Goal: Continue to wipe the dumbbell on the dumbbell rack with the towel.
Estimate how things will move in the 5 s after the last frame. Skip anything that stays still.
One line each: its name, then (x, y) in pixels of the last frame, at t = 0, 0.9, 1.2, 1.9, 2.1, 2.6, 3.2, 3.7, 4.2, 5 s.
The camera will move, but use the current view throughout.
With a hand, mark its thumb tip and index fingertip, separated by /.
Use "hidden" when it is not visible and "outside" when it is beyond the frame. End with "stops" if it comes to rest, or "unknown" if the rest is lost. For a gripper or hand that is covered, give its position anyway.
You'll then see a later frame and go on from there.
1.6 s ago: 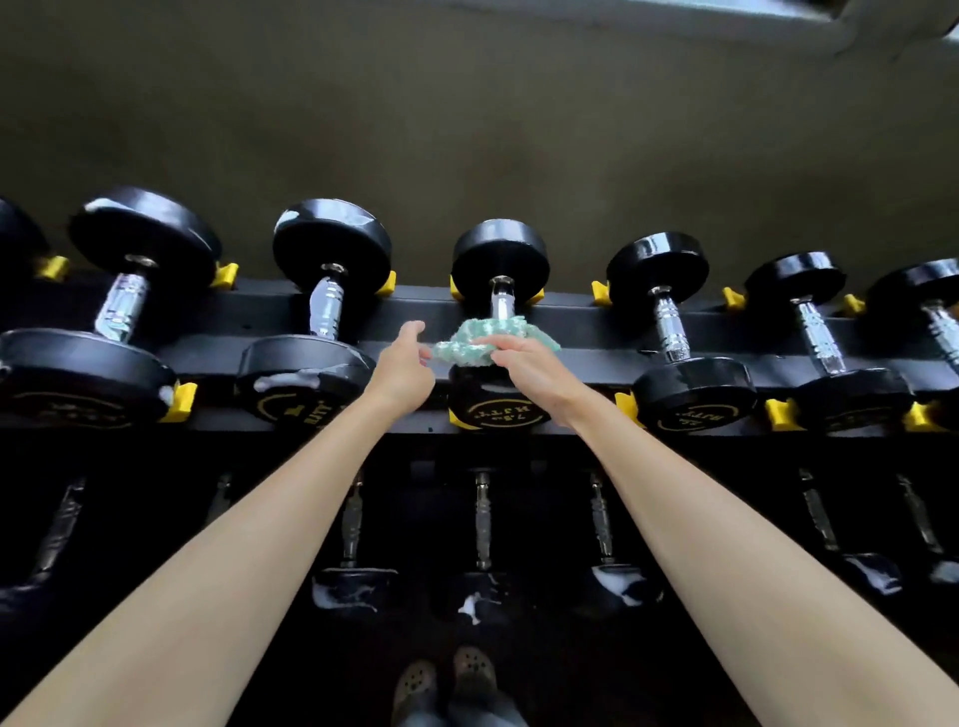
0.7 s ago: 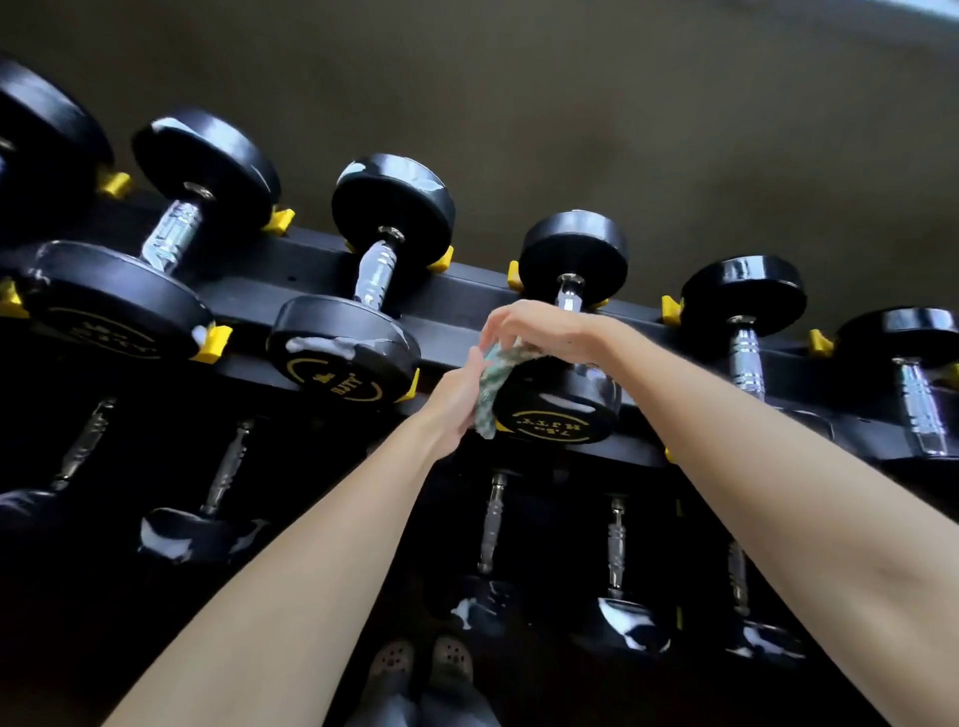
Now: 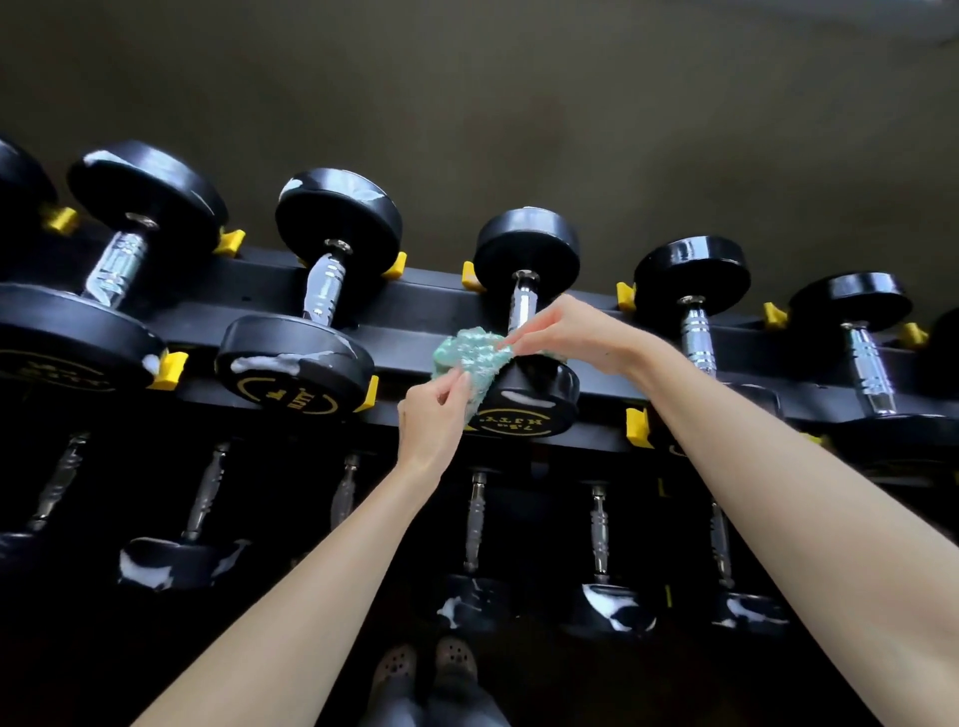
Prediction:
green patterned towel: (470, 360) (634, 477) (629, 510) (624, 458) (624, 432) (558, 345) (597, 372) (570, 269) (529, 288) (532, 337)
left hand: (466, 376)/(485, 388) (591, 456)/(584, 487) (634, 470)/(631, 482) (615, 475)/(628, 444) (531, 433)/(570, 418) (423, 385)/(463, 362) (477, 328)/(509, 308) (522, 252)/(516, 244) (478, 278)/(488, 284) (466, 331)/(484, 326)
right hand: (511, 349)/(494, 346) (650, 456)/(632, 449) (678, 469)/(664, 491) (672, 420)/(583, 420) (639, 412)/(619, 404) (551, 350)/(552, 335) (609, 387)/(597, 356) (572, 275)/(579, 253) (554, 307)/(539, 276) (545, 356)/(535, 343)

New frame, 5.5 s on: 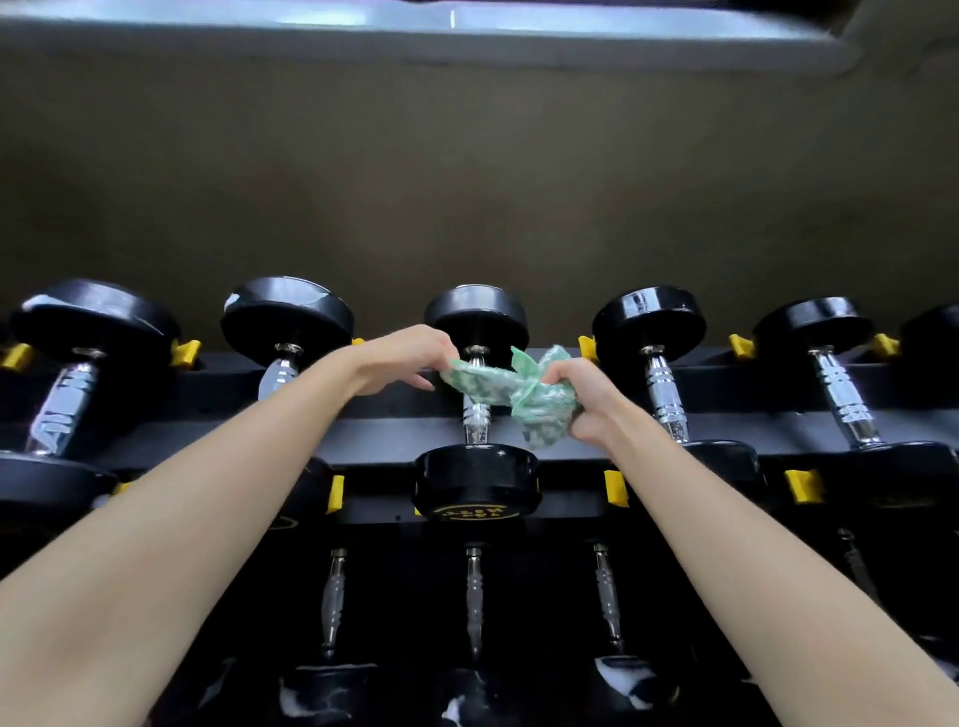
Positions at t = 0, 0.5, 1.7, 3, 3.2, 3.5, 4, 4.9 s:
green patterned towel: (520, 390) (522, 369) (464, 426) (527, 506) (527, 420) (469, 429) (539, 378) (522, 339)
left hand: (454, 374)/(455, 368) (497, 330)/(508, 328) (414, 383)/(443, 377) (387, 438)/(421, 434) (384, 429)/(415, 424) (367, 415)/(398, 410) (421, 341)/(414, 322) (439, 340)/(431, 306)
right hand: (543, 391)/(532, 382) (529, 353)/(516, 354) (462, 436)/(442, 439) (534, 486)/(534, 471) (536, 424)/(527, 401) (472, 443)/(469, 411) (530, 364)/(525, 359) (532, 333)/(524, 328)

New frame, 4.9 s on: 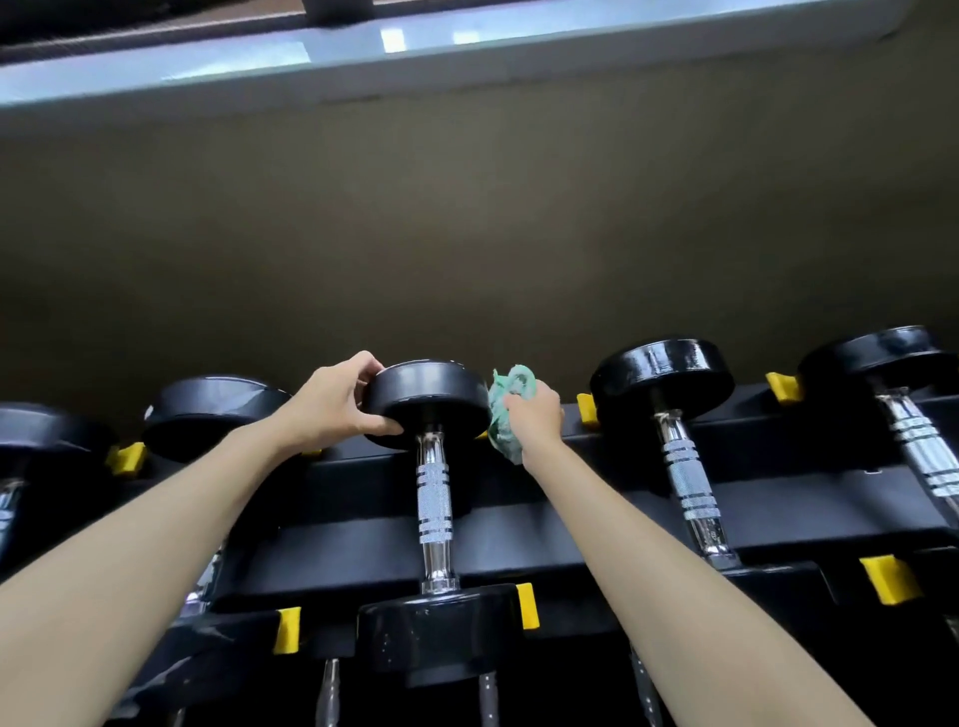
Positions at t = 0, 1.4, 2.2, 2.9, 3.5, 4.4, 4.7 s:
green patterned towel: (508, 406) (448, 334) (415, 382) (533, 404) (527, 378) (501, 400) (499, 380)
left hand: (399, 431)/(387, 388) (412, 426)/(393, 376) (355, 403)/(396, 375) (421, 362)/(436, 339) (468, 428)/(520, 420) (405, 410)/(409, 363) (415, 407)/(422, 354)
right hand: (519, 399)/(509, 391) (473, 344)/(448, 329) (434, 389)/(394, 397) (552, 381)/(531, 367) (519, 343)/(490, 364) (506, 405)/(493, 391) (505, 386)/(486, 372)

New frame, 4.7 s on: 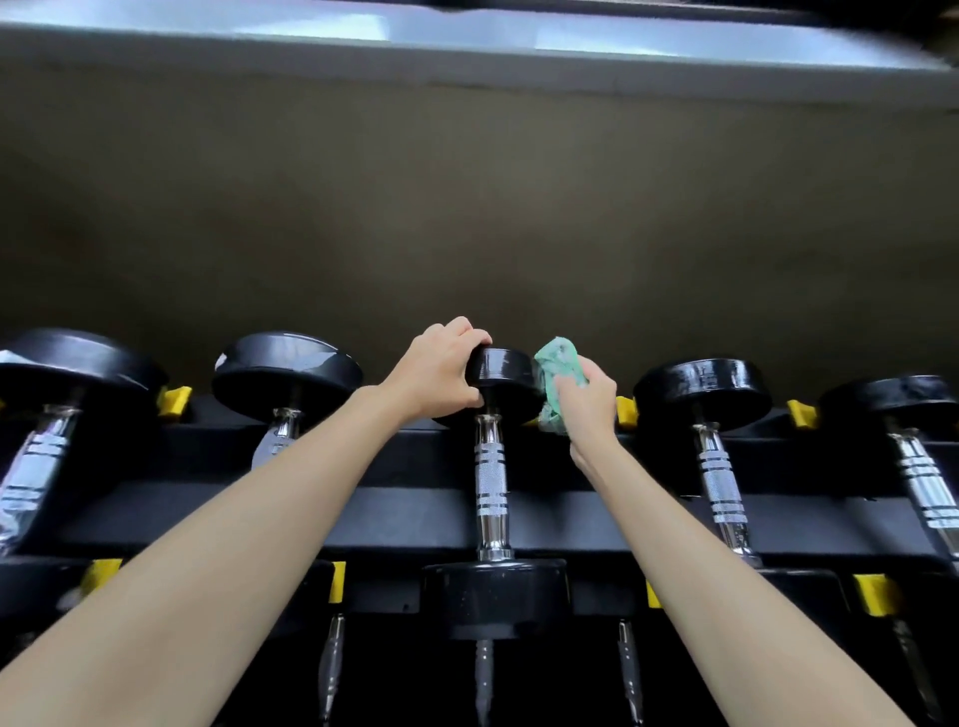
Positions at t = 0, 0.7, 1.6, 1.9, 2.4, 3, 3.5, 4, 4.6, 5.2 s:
green patterned towel: (556, 375) (407, 421) (333, 597) (182, 561) (123, 641) (267, 666) (135, 605) (202, 539) (224, 500) (273, 547)
left hand: (481, 390)/(490, 340) (334, 410)/(341, 367) (101, 619)/(170, 555) (63, 640)/(158, 558) (61, 628)/(140, 573) (74, 570)/(118, 553) (76, 658)/(114, 560) (145, 516)/(154, 508) (113, 612)/(217, 603) (76, 542)/(114, 476)
right hand: (561, 381)/(545, 365) (425, 410)/(406, 403) (341, 590)/(319, 562) (198, 591)/(195, 522) (188, 704)/(135, 695) (273, 688)/(252, 617) (129, 616)/(191, 540) (248, 535)/(223, 528) (257, 476)/(236, 469) (245, 530)/(272, 526)

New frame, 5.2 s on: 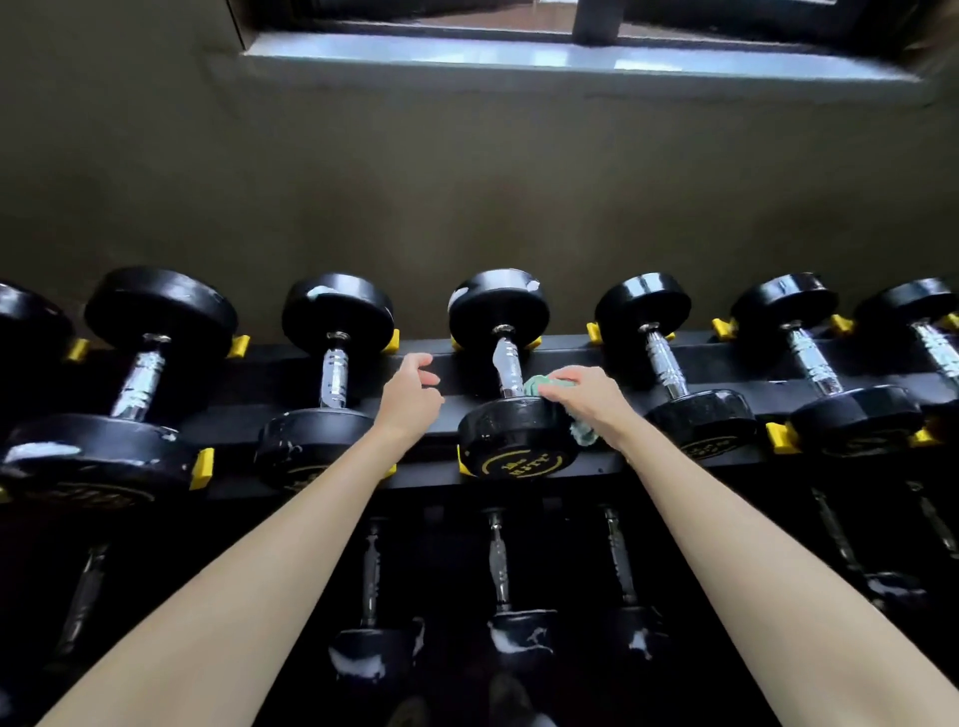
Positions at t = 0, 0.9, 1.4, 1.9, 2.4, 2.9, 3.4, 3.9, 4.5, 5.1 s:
green patterned towel: (553, 396) (506, 441) (610, 345) (545, 325) (520, 306) (526, 343) (530, 374) (537, 396) (563, 332) (564, 318)
left hand: (427, 397)/(430, 360) (417, 407)/(433, 388) (458, 377)/(466, 359) (530, 331)/(521, 310) (457, 297)/(474, 297) (462, 344)/(468, 345) (462, 374)/(476, 380) (464, 385)/(481, 400) (502, 277)/(510, 276) (561, 344)/(574, 357)
right hand: (539, 382)/(541, 388) (510, 488)/(526, 496) (642, 372)/(612, 352) (547, 310)/(533, 302) (556, 319)/(542, 302) (544, 347)/(532, 334) (544, 383)/(528, 379) (564, 397)/(564, 391) (571, 328)/(556, 339) (586, 284)/(537, 307)

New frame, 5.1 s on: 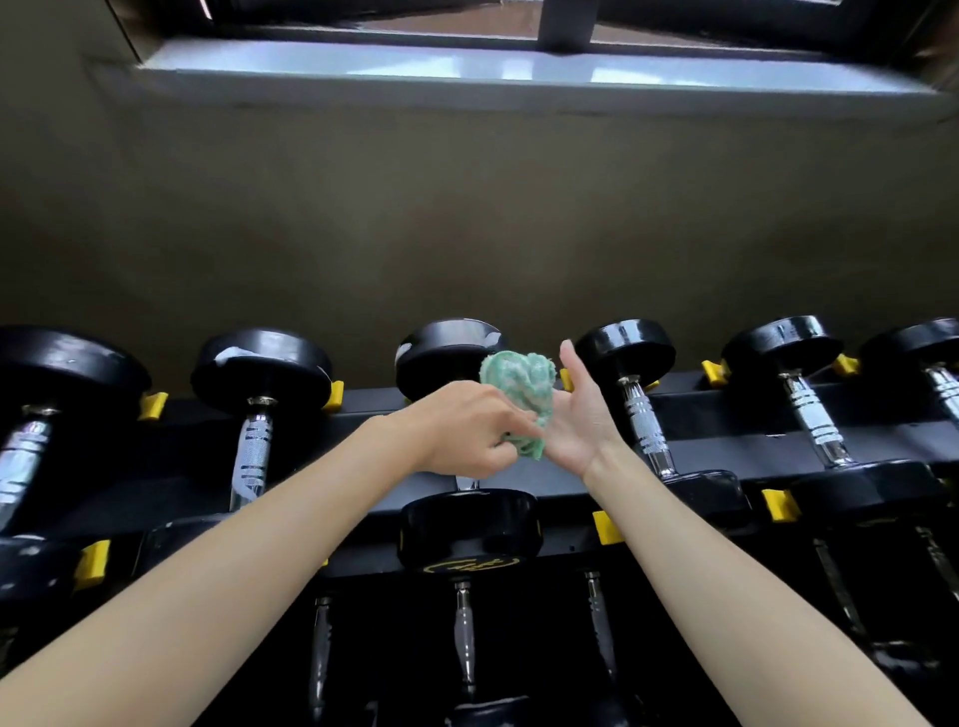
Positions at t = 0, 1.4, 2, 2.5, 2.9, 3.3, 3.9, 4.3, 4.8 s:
green patterned towel: (520, 391) (478, 447) (488, 464) (566, 388) (523, 348) (499, 313) (397, 328) (372, 375) (430, 329)
left hand: (509, 440)/(533, 438) (434, 451)/(463, 452) (449, 462)/(460, 465) (514, 364)/(513, 375) (380, 336)/(386, 321) (364, 355)/(374, 348) (338, 362)/(352, 349) (335, 366)/(352, 350) (367, 310)/(383, 300)
right hand: (548, 347)/(492, 371) (506, 468)/(507, 475) (520, 466)/(501, 466) (566, 383)/(562, 371) (522, 355)/(517, 347) (498, 322)/(488, 327) (373, 334)/(385, 343) (390, 361)/(384, 361) (433, 325)/(431, 322)

